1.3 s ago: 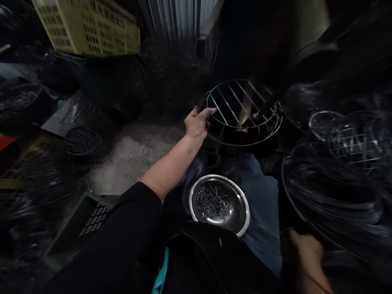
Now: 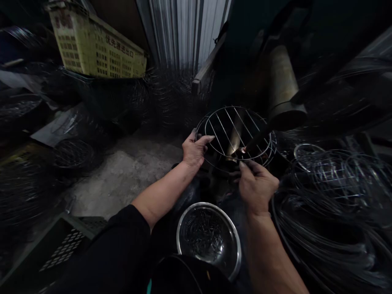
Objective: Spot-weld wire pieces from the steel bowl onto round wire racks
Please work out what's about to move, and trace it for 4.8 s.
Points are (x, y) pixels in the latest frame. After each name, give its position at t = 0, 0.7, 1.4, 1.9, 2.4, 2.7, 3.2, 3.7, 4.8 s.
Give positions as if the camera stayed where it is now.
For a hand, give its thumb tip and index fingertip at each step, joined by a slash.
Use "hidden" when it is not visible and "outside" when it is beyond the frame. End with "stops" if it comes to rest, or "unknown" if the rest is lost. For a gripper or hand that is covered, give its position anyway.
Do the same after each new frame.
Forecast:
short wire piece: hidden hidden hidden hidden hidden hidden hidden (244, 173) (240, 155)
left hand: (216, 136)/(204, 132) (217, 132)/(208, 129) (217, 130)/(205, 123) (217, 130)/(206, 123) unknown

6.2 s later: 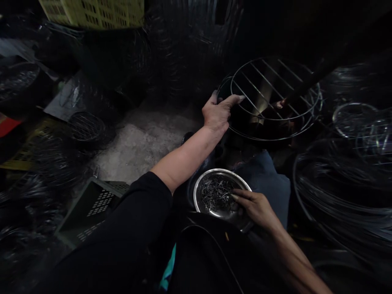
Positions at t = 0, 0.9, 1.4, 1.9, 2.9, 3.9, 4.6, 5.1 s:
round wire rack: (271, 98) (268, 94) (265, 97) (266, 98) (272, 88) (271, 96) (264, 99) (259, 101)
short wire piece: hidden hidden hidden (271, 133) (268, 111) (264, 122) hidden hidden
left hand: (245, 92)/(230, 86) (243, 91)/(226, 84) (241, 96)/(221, 85) (244, 96)/(225, 89) (246, 87)/(230, 79) (246, 87)/(229, 79) unknown
right hand: (231, 195)/(227, 193) (292, 202)/(290, 212) unknown

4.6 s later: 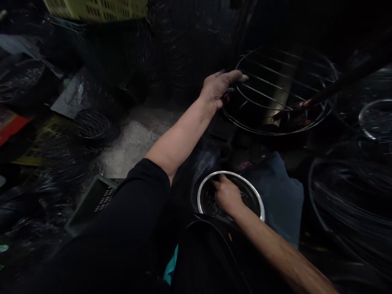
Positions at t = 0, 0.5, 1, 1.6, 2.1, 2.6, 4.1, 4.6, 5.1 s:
round wire rack: (282, 98) (276, 100) (274, 103) (269, 100) (278, 93) (281, 90) (285, 92) (287, 96) (280, 96)
right hand: (219, 189)/(210, 185) (218, 194)/(209, 188) (224, 193)/(224, 190) (297, 210)/(283, 209) (285, 124)/(280, 122) (281, 125)/(282, 125) (287, 123)/(289, 123) (289, 132)/(287, 128) (218, 193)/(210, 195)

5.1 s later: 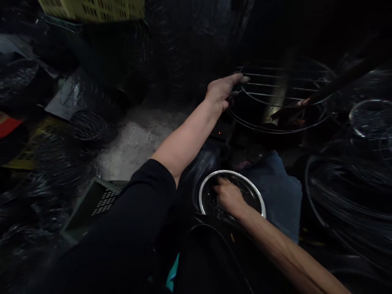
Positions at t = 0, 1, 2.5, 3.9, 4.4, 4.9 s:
round wire rack: (281, 94) (290, 83) (285, 93) (282, 97) (282, 85) (284, 82)
short wire piece: hidden hidden hidden (276, 141) (287, 118) (284, 116)
left hand: (244, 72)/(237, 76) (256, 79)/(241, 74) (249, 56)/(240, 63) (248, 92)/(232, 91) (249, 82)/(233, 80) (253, 80)/(237, 76)
right hand: (220, 191)/(212, 193) (297, 117)/(296, 119) (240, 168)/(237, 169) (278, 149)/(272, 147) (289, 121)/(291, 121) (286, 116)/(287, 119)

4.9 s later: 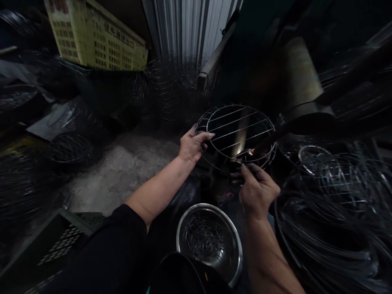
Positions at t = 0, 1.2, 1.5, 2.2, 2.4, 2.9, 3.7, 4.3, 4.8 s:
round wire rack: (236, 137) (242, 138) (241, 141) (238, 144) (237, 145) (239, 149) (237, 138) stops
right hand: (241, 162)/(244, 163) (245, 160)/(249, 161) (245, 159)/(248, 160) (205, 227)/(198, 228) (204, 229)/(197, 228) (225, 221)/(215, 215) (245, 164)/(248, 165) (247, 159)/(249, 159) unknown

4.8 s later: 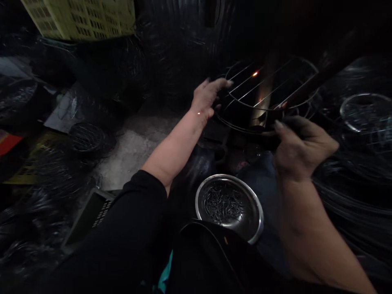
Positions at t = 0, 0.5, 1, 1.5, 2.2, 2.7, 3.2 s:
round wire rack: (260, 95) (258, 99) (257, 114) (262, 102) (256, 98) (260, 92) (263, 89)
short wire piece: hidden hidden hidden hidden (270, 128) (266, 120) (269, 118)

